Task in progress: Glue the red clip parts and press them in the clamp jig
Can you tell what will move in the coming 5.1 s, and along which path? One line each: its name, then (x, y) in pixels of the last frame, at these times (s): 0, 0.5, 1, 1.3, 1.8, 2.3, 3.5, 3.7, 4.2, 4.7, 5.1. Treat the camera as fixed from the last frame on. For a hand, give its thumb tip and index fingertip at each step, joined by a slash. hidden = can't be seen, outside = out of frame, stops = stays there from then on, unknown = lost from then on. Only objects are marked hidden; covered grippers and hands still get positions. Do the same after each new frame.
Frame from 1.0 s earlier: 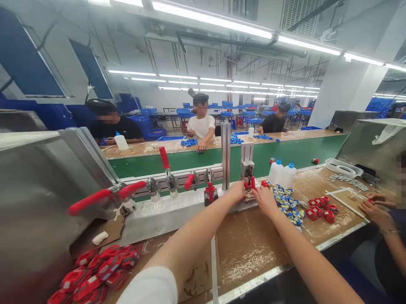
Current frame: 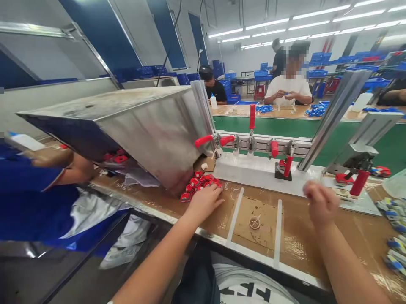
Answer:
red toy car shell: hidden (230, 186) (264, 186) (264, 192) stops
thin glue applicator stick: (257, 220) (257, 219) (256, 219) (264, 214) (274, 189) (274, 189) (274, 193) (275, 193) (258, 217) (267, 206) (272, 193)
left hand: (220, 201)/(221, 194) (236, 191)/(233, 187) (270, 191)/(269, 186) (272, 199)/(269, 193) stops
right hand: (314, 188)/(315, 198) (259, 217)/(269, 223) (257, 217)/(267, 226) (268, 207)/(280, 217) (280, 187)/(286, 199) (279, 187)/(286, 199) (280, 192)/(291, 202) (281, 192)/(291, 204) (261, 218)/(271, 226) (271, 201)/(282, 213) (276, 188)/(283, 201)

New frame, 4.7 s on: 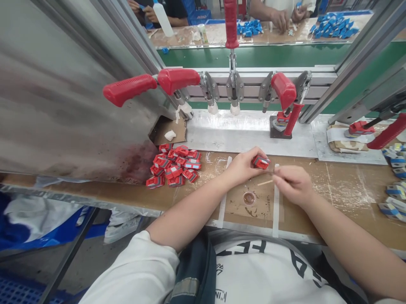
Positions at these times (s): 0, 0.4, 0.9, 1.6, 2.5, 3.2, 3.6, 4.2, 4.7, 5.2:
red toy car shell: (261, 163) (261, 164) (260, 163) (260, 162) (260, 160) (254, 149) (255, 150) (249, 153) (251, 158) (252, 159)
thin glue applicator stick: (265, 182) (271, 163) (269, 164) (272, 165) (252, 196) stops
blue and yellow insert: hidden hidden hidden hidden hidden outside outside (285, 151) (254, 159) (256, 157)
left hand: (268, 171)/(266, 162) (268, 173)/(265, 164) (268, 172)/(265, 164) (267, 172)/(264, 162) (270, 171)/(264, 160) (264, 154)/(259, 149) (263, 151)/(258, 157) (248, 138)/(251, 158) (253, 141)/(256, 157) (251, 138)/(251, 161)
right hand: (271, 177)/(286, 189) (277, 157)/(285, 172) (275, 159)/(283, 173) (280, 160)/(289, 173) (252, 199)/(265, 199) outside outside (289, 151)/(284, 140) (267, 169)/(251, 164) (269, 165)/(253, 159)

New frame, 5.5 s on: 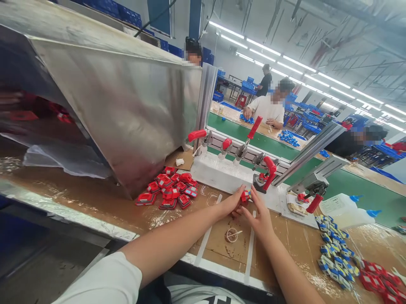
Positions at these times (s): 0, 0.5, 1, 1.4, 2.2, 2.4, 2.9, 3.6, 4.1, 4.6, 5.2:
red toy car shell: (245, 196) (260, 205) (256, 180) (263, 177) stops
small red-handled toggle clamp lever: (269, 181) (269, 181) (269, 181) (285, 177) (284, 177) (281, 180) (276, 181) (278, 180) (271, 179) stops
left hand: (244, 183)/(248, 204) (262, 216)/(264, 206) (259, 185)/(256, 179) (265, 181)/(263, 176) (265, 179)/(262, 173) (265, 179)/(263, 173) (265, 178)/(262, 173) (265, 179)/(263, 173) (265, 179)/(262, 175) (246, 195)/(248, 185) (241, 192)/(236, 193)
right hand: (245, 206)/(250, 189) (261, 206)/(259, 197) unknown

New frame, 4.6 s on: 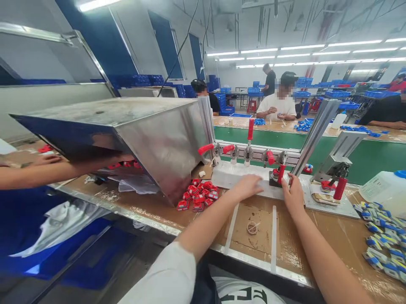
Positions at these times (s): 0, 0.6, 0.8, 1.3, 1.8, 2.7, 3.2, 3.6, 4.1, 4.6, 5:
red toy car shell: hidden (246, 189) (262, 190) (263, 188) (263, 198) stops
thin glue applicator stick: (255, 225) (254, 225) (254, 225) (256, 224) (270, 196) (268, 196) (268, 198) (255, 223) (265, 204) (267, 197) (267, 197)
left hand: (260, 190)/(260, 180) (251, 187)/(249, 189) (265, 181)/(265, 191) (263, 183)/(266, 189) (269, 204)/(264, 199) (268, 204)/(263, 200) (267, 204)/(264, 198) (267, 202)/(267, 197) stops
right hand: (281, 179)/(283, 176) (255, 226)/(263, 230) (254, 224)/(263, 230) (258, 223)/(270, 224) (275, 193)/(284, 202) (272, 195)/(283, 202) (272, 198)/(282, 205) (258, 224)/(269, 225) (268, 201)/(280, 210) (270, 195)/(279, 204) (271, 196)/(279, 204)

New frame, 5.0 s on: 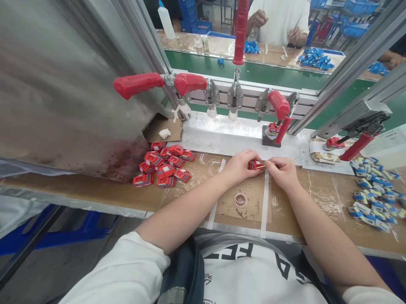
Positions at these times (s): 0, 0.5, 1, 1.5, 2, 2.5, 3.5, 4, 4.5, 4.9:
red toy car shell: (256, 165) (255, 164) (254, 164) (254, 164) (254, 163) (255, 156) (263, 162) (262, 161) (264, 161) (259, 167)
thin glue applicator stick: (261, 165) (261, 166) (262, 166) (262, 166) (263, 167) (243, 196) stops
blue and yellow insert: hidden hidden hidden hidden hidden hidden (313, 181) (285, 159) (285, 159) (277, 167)
left hand: (261, 171)/(261, 164) (260, 170)/(260, 164) (257, 169)/(258, 163) (258, 169)/(259, 163) (257, 168)/(259, 162) (265, 161)/(261, 145) (269, 172)/(270, 158) (269, 173)/(270, 154) (266, 167)/(270, 154) (262, 157)/(267, 167)
right hand: (266, 164)/(276, 173) (267, 164)/(277, 172) (268, 164)/(282, 170) (267, 163)/(279, 172) (267, 165)/(279, 175) (256, 191)/(266, 192) (319, 179)/(308, 175) (290, 160)/(281, 154) (287, 164)/(282, 153) (280, 173)/(274, 164)

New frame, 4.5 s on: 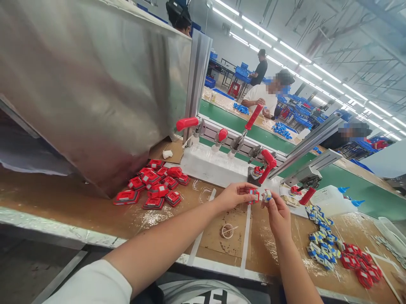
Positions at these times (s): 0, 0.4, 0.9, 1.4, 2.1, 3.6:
red toy car shell: (254, 195) (250, 200) (247, 206) (265, 214) (293, 215) (289, 187)
blue and yellow insert: (267, 196) (262, 201) (256, 204) (279, 215) hidden hidden
large red-handled toggle clamp lever: (308, 196) (308, 196) (308, 196) (308, 196) (308, 196) (338, 198)
left hand: (257, 199)/(258, 190) (254, 192)/(254, 201) (256, 198)/(252, 205) (277, 209)/(270, 210) (302, 224)/(295, 205) (294, 196)/(293, 188)
right hand: (268, 200)/(264, 192) (264, 206)/(261, 198) (268, 214)/(258, 205) (279, 223)/(284, 213) (304, 220)/(300, 209) (351, 207)/(340, 202)

